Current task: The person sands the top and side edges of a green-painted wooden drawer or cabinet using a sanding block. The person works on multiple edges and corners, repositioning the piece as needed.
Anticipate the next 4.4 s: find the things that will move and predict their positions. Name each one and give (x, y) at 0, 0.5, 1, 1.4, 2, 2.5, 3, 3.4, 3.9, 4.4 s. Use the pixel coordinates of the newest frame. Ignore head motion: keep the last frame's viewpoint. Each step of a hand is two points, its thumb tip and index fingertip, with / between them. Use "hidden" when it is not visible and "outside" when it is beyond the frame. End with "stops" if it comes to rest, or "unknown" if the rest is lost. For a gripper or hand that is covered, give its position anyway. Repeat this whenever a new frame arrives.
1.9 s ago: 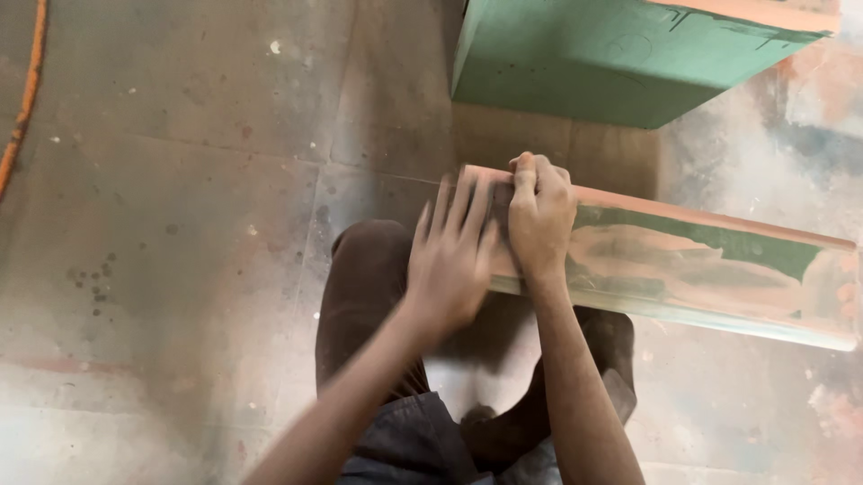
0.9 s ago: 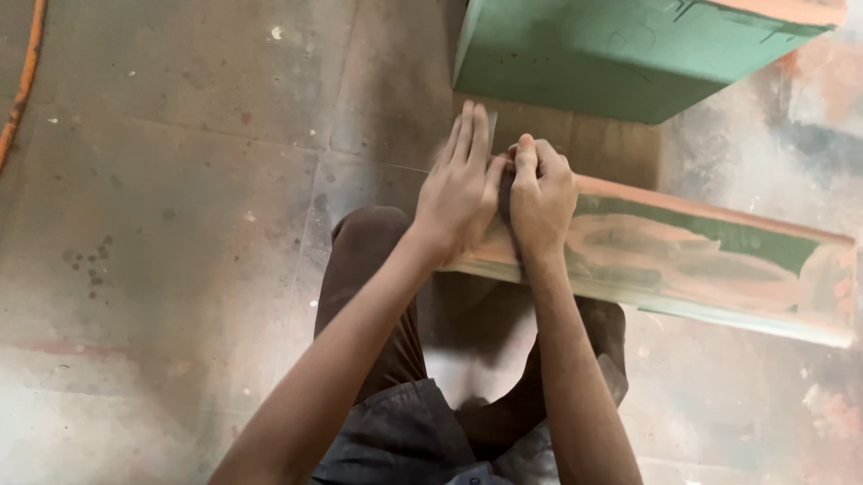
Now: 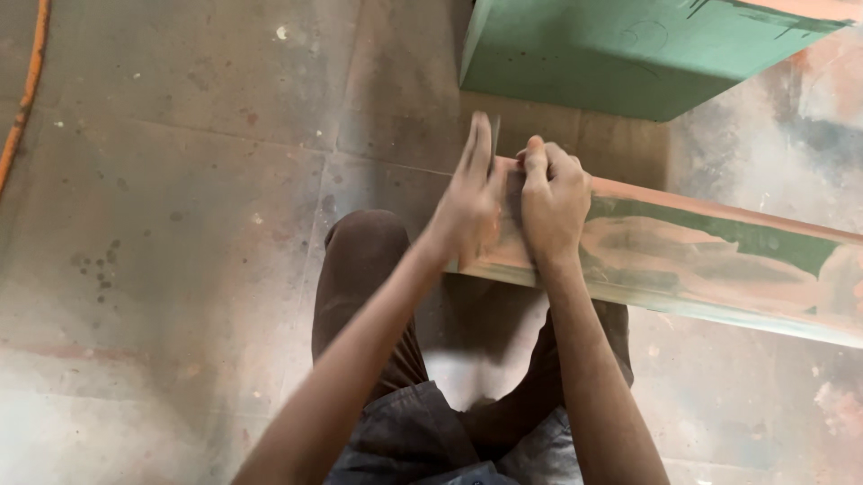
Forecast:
gray sanding block: (491, 151) (476, 217) (478, 251) (477, 225) (486, 223) (487, 153) (490, 152) (493, 147) (486, 189) (458, 305)
left hand: (499, 173)/(488, 123) (505, 246)/(487, 186) (513, 280)/(480, 213) (508, 250)/(484, 193) (514, 255)/(496, 199) (514, 178)/(516, 136) (513, 167)/(495, 118) (525, 163)/(503, 112) (521, 228)/(493, 162) (464, 346)/(464, 274)
right hand: (537, 140)/(523, 157) (564, 132)/(528, 154) (560, 132)/(524, 157) (559, 131)/(524, 155) (564, 130)/(525, 153) (561, 132)/(524, 153) (559, 134)/(526, 157) (559, 133)/(525, 155) (555, 126)/(528, 151) (549, 126)/(528, 148)

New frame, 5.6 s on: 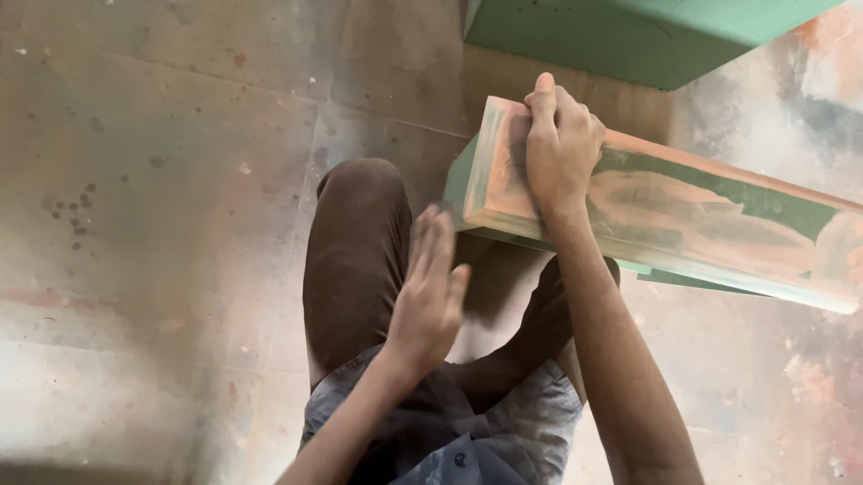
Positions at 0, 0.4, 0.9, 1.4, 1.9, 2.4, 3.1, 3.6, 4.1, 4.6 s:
gray sanding block: (436, 249) (469, 219) (435, 267) (505, 125) (495, 160) (483, 199) (489, 111) (486, 184) (446, 267) (489, 136)
left hand: (463, 270)/(441, 217) (495, 245)/(478, 189) (450, 295)/(433, 249) (527, 153)/(513, 96) (519, 197)/(516, 152) (518, 231)/(501, 169) (521, 137)/(505, 76) (529, 234)/(504, 166) (448, 299)/(456, 254) (510, 166)/(492, 108)
right hand: (549, 83)/(533, 104) (548, 81)/(531, 109) (541, 85)/(540, 122) (586, 80)/(544, 104) (622, 78)/(551, 96) (620, 81)/(548, 97) (622, 82)/(560, 85) (619, 82)/(553, 92) (615, 82)/(550, 92) (615, 87)/(549, 98)

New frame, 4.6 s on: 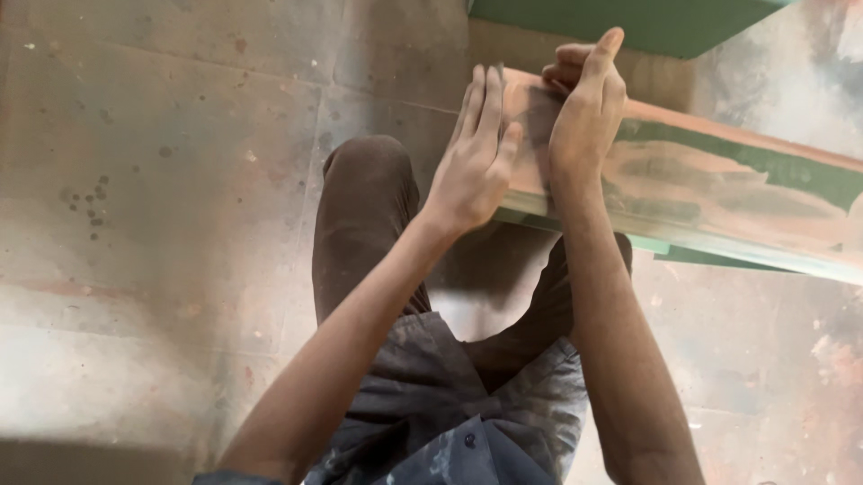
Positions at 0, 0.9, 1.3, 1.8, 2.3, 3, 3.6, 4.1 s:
green wooden drawer with pink filler patches: (674, 183) (688, 174) (680, 168) (674, 167) (681, 167) (712, 179) (693, 179) (685, 169)
gray sanding block: (491, 102) (473, 197) (491, 117) (491, 67) (460, 268) (667, 264) (498, 202) (514, 202)
left hand: (514, 134)/(493, 71) (486, 220)/(474, 171) (515, 132)/(511, 79) (467, 63)/(491, 37) (439, 280)/(459, 257) (517, 141)/(514, 107) (529, 72)/(529, 80) (518, 64)/(522, 69)
right hand: (625, 41)/(555, 59) (623, 35)/(560, 53) (618, 36)/(554, 59) (619, 37)/(555, 60) (614, 30)/(559, 53) (650, 263)/(696, 236) (488, 221)/(499, 160) (482, 226)/(527, 179)

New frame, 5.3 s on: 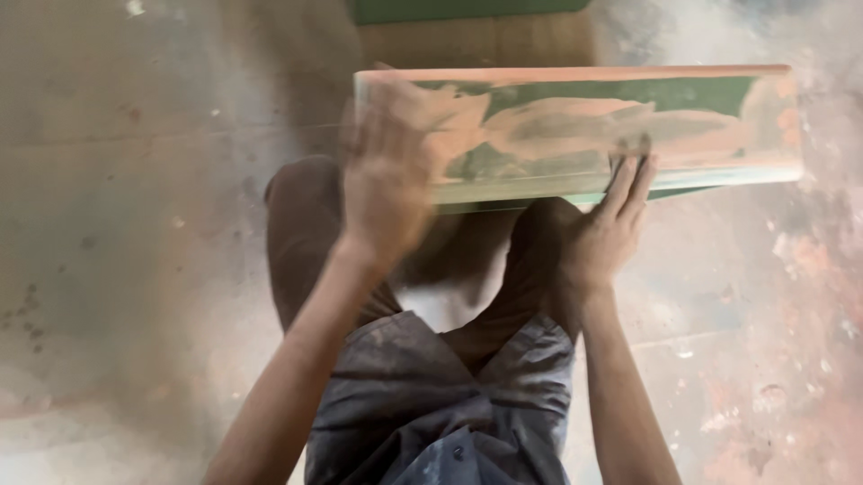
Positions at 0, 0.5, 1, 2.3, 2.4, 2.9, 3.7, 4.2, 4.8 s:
green wooden drawer with pink filler patches: (580, 137) (555, 133) (551, 118) (552, 124) (551, 126) (558, 137) (542, 107) (475, 102) (447, 81)
gray sanding block: (626, 175) (695, 171) (536, 166) (749, 136) (730, 141) (798, 147) (746, 141) (680, 185) (667, 197)
left hand: (439, 152)/(414, 97) (482, 174)/(465, 122) (474, 142)/(462, 94) (447, 112)/(461, 63) (447, 115)/(463, 66) (451, 132)/(473, 81) (437, 57)/(463, 38) (459, 154)/(470, 69) (635, 111)/(617, 57)
right hand: (557, 183)/(635, 155) (670, 186)/(711, 142) (522, 204)/(523, 149) (691, 159)/(765, 120) (682, 150)/(761, 113) (770, 183)/(827, 112) (745, 133)/(730, 158) (677, 191)/(705, 170) (654, 198)/(683, 174)

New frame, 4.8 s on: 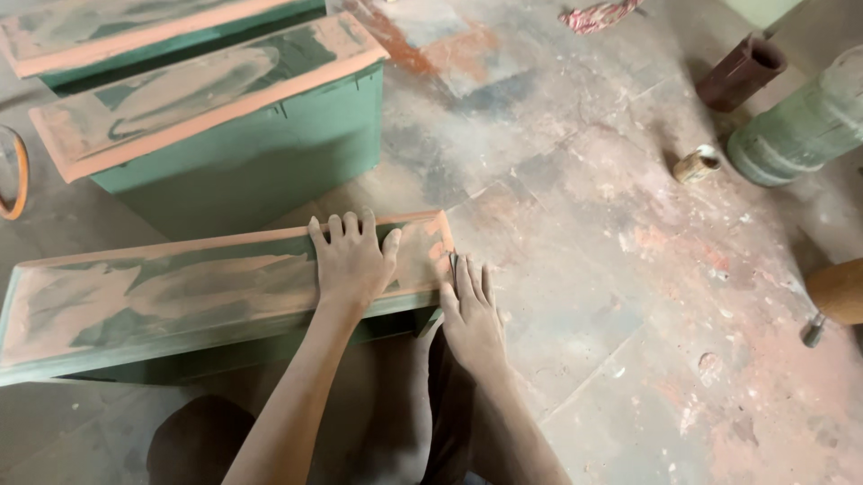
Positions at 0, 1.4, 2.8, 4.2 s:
gray sanding block: (458, 278) (435, 204) (451, 274) (445, 233)
left hand: (395, 234)/(361, 206) (401, 233)/(367, 217) (412, 237)/(395, 202) (417, 235)/(402, 202)
right hand: (447, 286)/(460, 254) (423, 233)/(419, 210) (440, 280)/(453, 245) (431, 257)/(428, 230)

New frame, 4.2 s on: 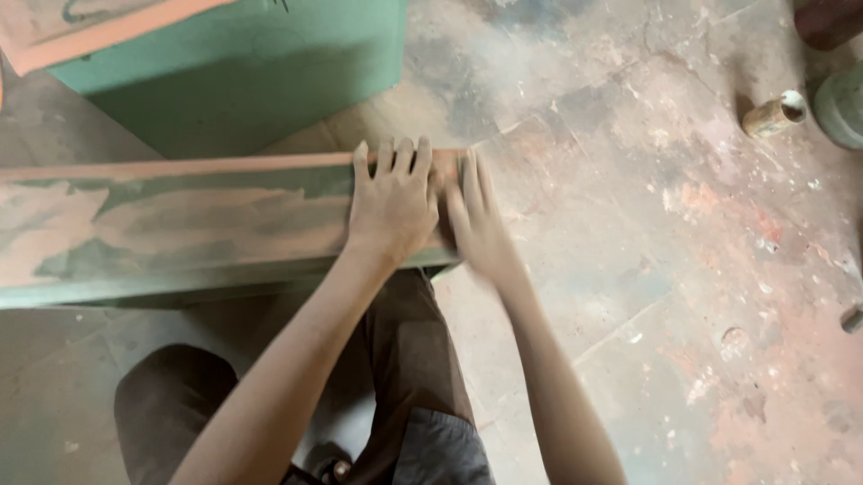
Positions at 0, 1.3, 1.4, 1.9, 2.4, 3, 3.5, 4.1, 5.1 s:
green wooden drawer with pink filler patches: (222, 226) (239, 224) (237, 223) (233, 225) (232, 226) (247, 226) (240, 227) (242, 225) (250, 226)
gray sanding block: (468, 182) (473, 149) (471, 145) (479, 193) (479, 196) (475, 136) (471, 156) (486, 234) (485, 236)
right hand: (448, 208)/(447, 177) (439, 166)/(442, 137) (441, 163)/(441, 136) (452, 190)/(464, 168) (455, 209)/(473, 181) (453, 163)/(460, 135) (460, 170)/(470, 136) (465, 248)/(482, 201) (474, 279)/(493, 196)

